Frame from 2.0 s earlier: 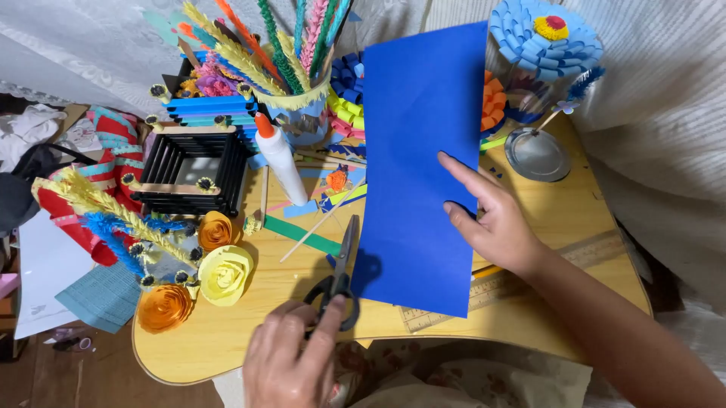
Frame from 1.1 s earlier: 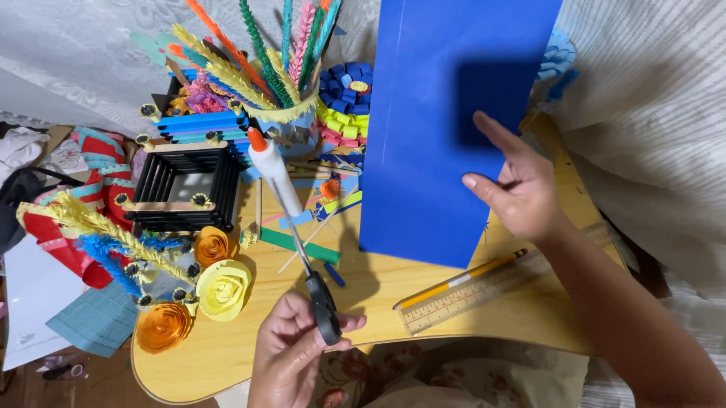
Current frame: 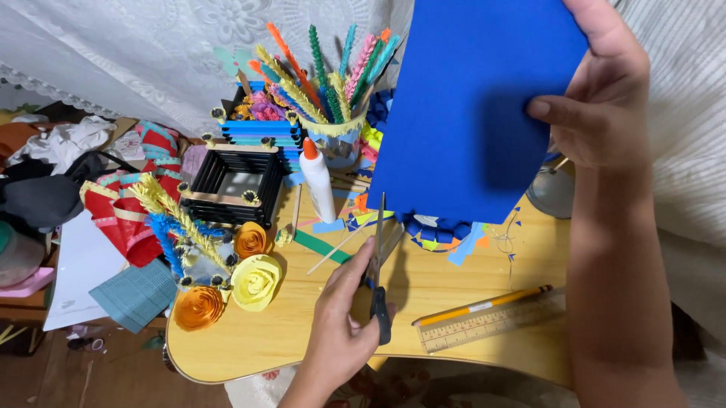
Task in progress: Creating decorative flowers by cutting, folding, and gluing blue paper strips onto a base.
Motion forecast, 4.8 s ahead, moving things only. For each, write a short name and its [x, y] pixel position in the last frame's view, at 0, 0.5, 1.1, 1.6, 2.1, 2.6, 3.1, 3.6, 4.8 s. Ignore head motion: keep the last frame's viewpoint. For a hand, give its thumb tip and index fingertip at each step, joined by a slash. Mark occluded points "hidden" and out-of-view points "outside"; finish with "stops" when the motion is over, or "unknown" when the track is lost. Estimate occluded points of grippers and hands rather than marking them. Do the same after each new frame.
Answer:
blue paper sheet: [476, 96] [494, 89] [465, 106] [435, 111] [430, 113] [431, 113] [431, 113] [431, 106] [432, 100]
black-handled scissors: [377, 272] [372, 272] [372, 285] [361, 268] stops
left hand: [391, 305]/[371, 239] [388, 306]/[365, 238] [380, 312]/[366, 243] [371, 301]/[355, 232] [373, 299]/[354, 234] [373, 299]/[352, 234] [374, 299]/[353, 234] [375, 298]/[356, 235] [379, 298]/[361, 245]
right hand: [533, 108]/outside [556, 83]/outside [512, 100]/outside [483, 116]/[501, 8] [470, 116]/[497, 13] [474, 117]/[502, 17] [473, 116]/[501, 18] [478, 118]/[504, 12] [483, 121]/[507, 13]

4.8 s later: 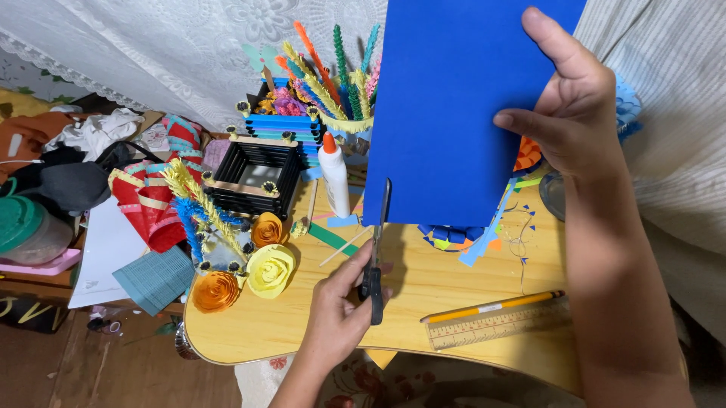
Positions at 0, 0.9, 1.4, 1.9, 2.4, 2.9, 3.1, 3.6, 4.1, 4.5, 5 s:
blue paper sheet: [451, 100] [427, 97] [437, 108] [415, 120] [418, 119] [418, 118] [417, 117] [416, 118] [415, 119] [415, 121] [410, 124]
black-handled scissors: [375, 258] [357, 275] [363, 275] [361, 270] [362, 273] [364, 275] [364, 275] [364, 270] [364, 261] stops
left hand: [390, 291]/[375, 239] [377, 308]/[358, 252] [382, 303]/[365, 247] [377, 291]/[370, 242] [379, 295]/[375, 262] [382, 299]/[378, 271] [380, 298]/[376, 273] [380, 287]/[372, 248] [379, 277]/[362, 228] [377, 283]/[372, 242] [379, 289]/[375, 259]
right hand: [501, 121]/[530, 17] [468, 69]/outside [487, 86]/outside [459, 89]/[476, 6] [460, 87]/[477, 7] [460, 91]/[479, 9] [460, 90]/[479, 11] [457, 97]/[472, 15] [454, 100]/[465, 20] [453, 100]/[464, 21] [447, 103]/[456, 27]

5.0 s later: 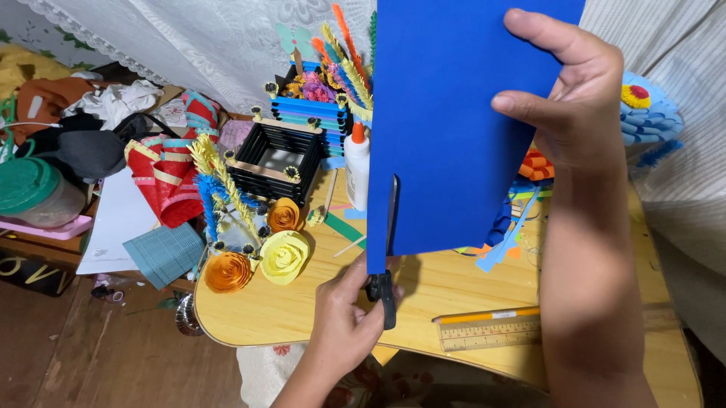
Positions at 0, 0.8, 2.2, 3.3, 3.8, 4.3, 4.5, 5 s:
blue paper sheet: [450, 120] [456, 125] [434, 140] [431, 141] [431, 142] [431, 150] stops
left hand: [398, 288]/[397, 257] [386, 293]/[383, 238] [377, 291]/[369, 225] [383, 292]/[386, 256] [382, 293]/[384, 271] [386, 290]/[373, 232] [389, 288]/[376, 233] [386, 290]/[378, 244]
right hand: [494, 101]/[514, 21] [500, 110]/[515, 44] [469, 122]/[474, 66] [474, 117]/[480, 63] [479, 101]/[486, 58] [475, 125]/[474, 73] stops

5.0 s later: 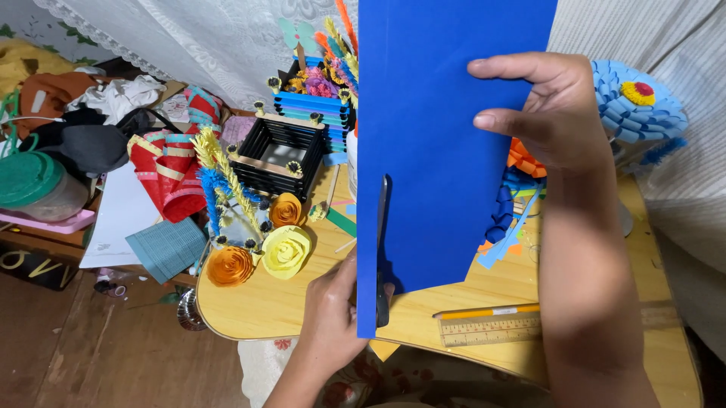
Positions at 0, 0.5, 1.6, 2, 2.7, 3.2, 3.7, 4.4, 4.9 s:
blue paper sheet: [432, 147] [450, 150] [473, 193] [465, 196] [450, 194] [448, 206] [442, 219] [433, 217] [423, 217]
left hand: [387, 285]/[379, 240] [376, 307]/[387, 288] [364, 313]/[368, 247] [367, 313]/[372, 247] [367, 313]/[371, 256] [361, 321]/[370, 259] [365, 318]/[365, 245] [361, 314]/[366, 255] [351, 320]/[368, 261]
right hand: [474, 117]/[478, 67] [516, 89]/[529, 4] [554, 143]/[544, 116] [533, 137]/[522, 114] [532, 130]/[525, 108] [514, 152]/[498, 135] [495, 159]/[476, 147] [485, 149]/[466, 136] [487, 155]/[472, 140]

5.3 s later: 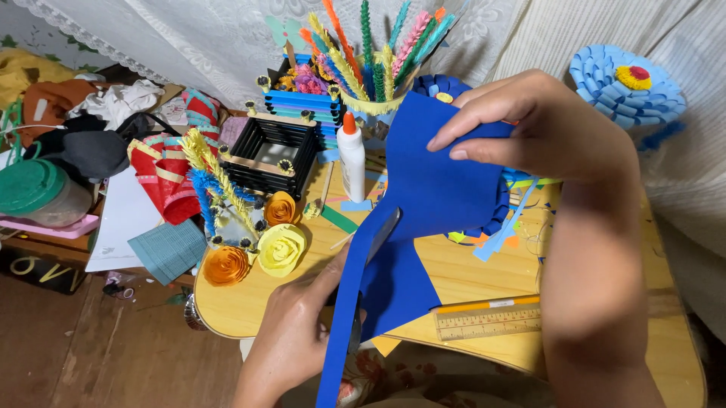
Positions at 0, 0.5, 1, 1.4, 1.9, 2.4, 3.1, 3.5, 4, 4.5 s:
blue paper sheet: [414, 221] [400, 217] [396, 219] [394, 223] [398, 227] [393, 228] [391, 237] [391, 245] stops
black-handled scissors: [369, 261] [364, 256] [364, 255] [364, 253] [367, 248] [364, 246] [368, 249] [373, 253] [381, 235] [383, 237]
left hand: [359, 310]/[361, 238] [352, 303]/[357, 240] [354, 304]/[355, 248] [350, 305]/[359, 246] [357, 294]/[357, 231] [351, 294]/[361, 239] [347, 299]/[361, 246] [350, 307]/[367, 254] [359, 293]/[367, 230] [358, 292]/[358, 219]
right hand: [454, 156]/[435, 147] [455, 151]/[439, 138] [454, 151]/[438, 141] [453, 154]/[436, 143] [440, 164]/[422, 155] [441, 162]/[424, 152] [443, 172]/[429, 159] [438, 169]/[414, 150] [426, 173]/[404, 157] [422, 175]/[399, 160]

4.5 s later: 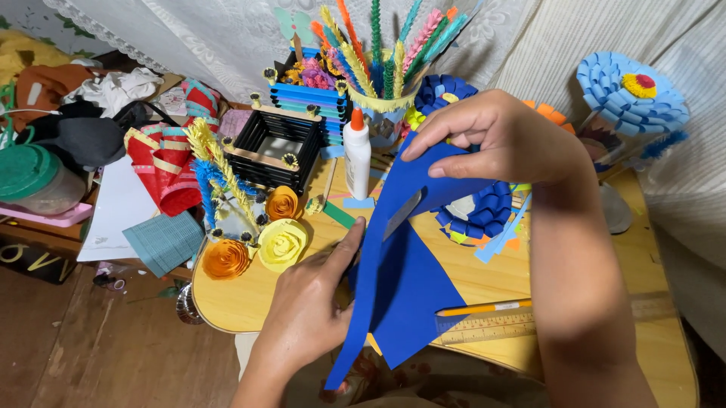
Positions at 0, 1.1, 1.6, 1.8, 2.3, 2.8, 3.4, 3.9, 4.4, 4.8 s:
left hand: [361, 288]/[363, 215] [359, 290]/[366, 219] [360, 289]/[374, 231] [365, 292]/[375, 227] [369, 289]/[374, 219] [368, 290]/[369, 222] [367, 293]/[376, 241] [367, 295]/[373, 228] [362, 288]/[373, 225] [360, 289]/[375, 231]
right hand: [430, 172]/[408, 157] [429, 174]/[407, 158] [427, 173]/[406, 158] [424, 177]/[401, 161] [412, 185]/[388, 171] [411, 185]/[386, 173] [410, 187]/[386, 175] [410, 194]/[384, 179] [407, 196]/[377, 181] [405, 198]/[377, 183]

